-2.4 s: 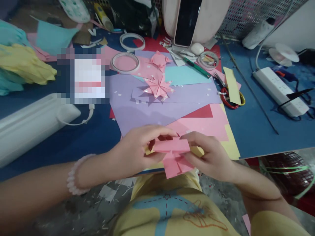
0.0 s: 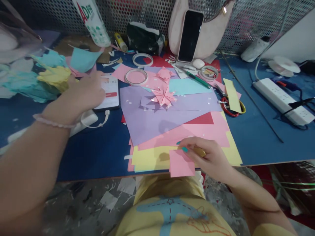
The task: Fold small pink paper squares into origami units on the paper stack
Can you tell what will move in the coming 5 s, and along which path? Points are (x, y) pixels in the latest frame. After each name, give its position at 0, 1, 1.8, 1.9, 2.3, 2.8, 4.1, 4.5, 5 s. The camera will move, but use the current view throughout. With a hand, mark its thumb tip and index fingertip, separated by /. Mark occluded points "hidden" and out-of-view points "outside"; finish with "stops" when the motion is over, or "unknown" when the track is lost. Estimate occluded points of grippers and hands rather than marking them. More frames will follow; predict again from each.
small pink folded paper: (182, 162) (179, 141) (176, 137) (176, 137) (179, 138) (179, 137) (173, 136) stops
left hand: (131, 95)/(129, 83) (164, 139)/(165, 142) (162, 131)/(169, 125) (164, 134)/(174, 129) (165, 142)/(172, 142) (162, 145)/(169, 149) (162, 150)/(169, 154) (161, 143)/(169, 148) (163, 145)/(171, 146)
right hand: (185, 147)/(176, 149) (192, 152)/(183, 136) (180, 153)/(174, 155) (183, 154)/(176, 157) (183, 153)/(176, 155) (188, 140)/(185, 143) (181, 133)/(178, 136) (181, 134)/(179, 137) (182, 142)/(177, 141)

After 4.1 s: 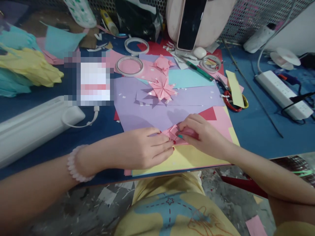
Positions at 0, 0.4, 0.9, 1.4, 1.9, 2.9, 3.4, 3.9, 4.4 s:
small pink folded paper: (174, 134) (175, 135) (177, 135) (180, 135) (182, 134) (190, 138) (183, 148) (185, 144) (189, 145)
left hand: (162, 151)/(170, 155) (162, 144)/(170, 148) (163, 145)/(172, 146) (165, 148)/(173, 145) (166, 150)/(173, 146) (169, 144)/(179, 140) (172, 146)/(174, 144) (170, 148)/(177, 142) (175, 152)/(177, 144)
right hand: (183, 131)/(180, 134) (183, 132)/(181, 135) (184, 141)/(179, 140) (185, 157)/(178, 147) (190, 171)/(185, 148) (202, 145)/(201, 127) (199, 180)/(183, 178) (197, 165)/(185, 162) (207, 150)/(198, 136)

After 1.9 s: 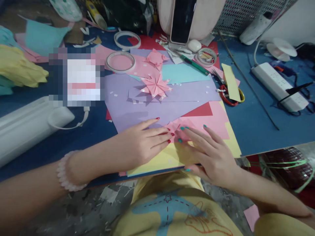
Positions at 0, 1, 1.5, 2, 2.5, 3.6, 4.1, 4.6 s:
small pink folded paper: (177, 131) (184, 136) (178, 146) (181, 142) (184, 142) (180, 144) (173, 149) (171, 148)
left hand: (161, 148)/(169, 143) (164, 143)/(173, 137) (166, 144)/(170, 141) (165, 146)/(173, 140) (170, 150)/(173, 142) (169, 156)/(168, 147) (170, 156)/(167, 145) (170, 154)/(168, 143)
right hand: (186, 169)/(181, 145) (198, 142)/(195, 124) (194, 177)/(178, 176) (193, 162)/(181, 159) (202, 146)/(193, 133) (186, 145)/(177, 136) (186, 156)/(175, 158) (183, 160)/(173, 160)

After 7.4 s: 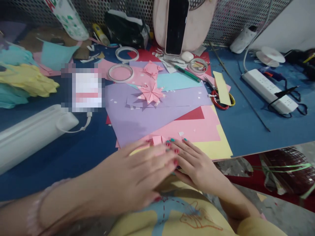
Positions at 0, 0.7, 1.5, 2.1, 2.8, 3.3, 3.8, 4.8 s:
small pink folded paper: (161, 142) (173, 150) (174, 140) (171, 142) (170, 140) (170, 140) (168, 143) (161, 143)
right hand: (173, 167)/(165, 152) (188, 167)/(179, 156) (191, 139)/(177, 129) (177, 134)/(179, 137) (181, 133)/(176, 141) (173, 142)/(169, 136) (172, 144)/(163, 137) (175, 149)/(161, 133)

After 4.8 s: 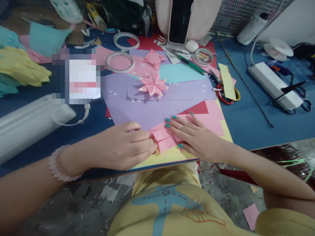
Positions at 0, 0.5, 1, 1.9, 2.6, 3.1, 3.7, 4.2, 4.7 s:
small pink folded paper: (165, 137) (167, 137) (168, 137) (174, 139) (177, 139) (175, 136) (173, 134) (176, 136) (176, 137)
left hand: (150, 150)/(152, 150) (162, 146)/(158, 142) (161, 143)/(157, 147) (167, 145)/(167, 144) (171, 140)/(171, 139) (171, 138)/(165, 141) (166, 136)/(163, 139) (170, 134)/(171, 135) (166, 140)/(170, 136)
right hand: (178, 144)/(164, 128) (178, 144)/(164, 128) (177, 144)/(164, 128) (177, 143)/(163, 129) (176, 145)/(164, 127) (177, 144)/(164, 132) (178, 143)/(169, 142) (180, 145)/(172, 149) (182, 136)/(170, 130)

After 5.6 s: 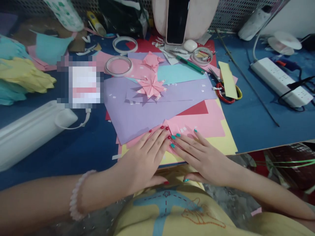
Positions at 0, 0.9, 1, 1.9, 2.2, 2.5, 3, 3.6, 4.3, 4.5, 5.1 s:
small pink folded paper: (170, 136) (173, 141) (173, 145) (174, 133) (170, 131) (168, 127) (165, 131) (161, 118) (164, 110) (166, 111) (166, 113)
left hand: (169, 177)/(168, 139) (169, 167)/(172, 138) (170, 167)/(172, 142) (158, 137)/(161, 144) (158, 136)/(160, 145) (160, 133)/(157, 147) (158, 133)/(154, 146) (152, 114)/(147, 123) (146, 114)/(157, 115) (149, 115)/(158, 114) (152, 113)/(156, 125)
right hand: (179, 178)/(167, 147) (183, 163)/(169, 157) (187, 166)/(172, 161) (174, 135)/(168, 124) (168, 122)/(177, 133) (164, 119)/(170, 124) (158, 119)/(180, 129) (163, 117)/(175, 121) (179, 108)/(171, 109) (181, 112)/(171, 113) (175, 116)/(168, 116)

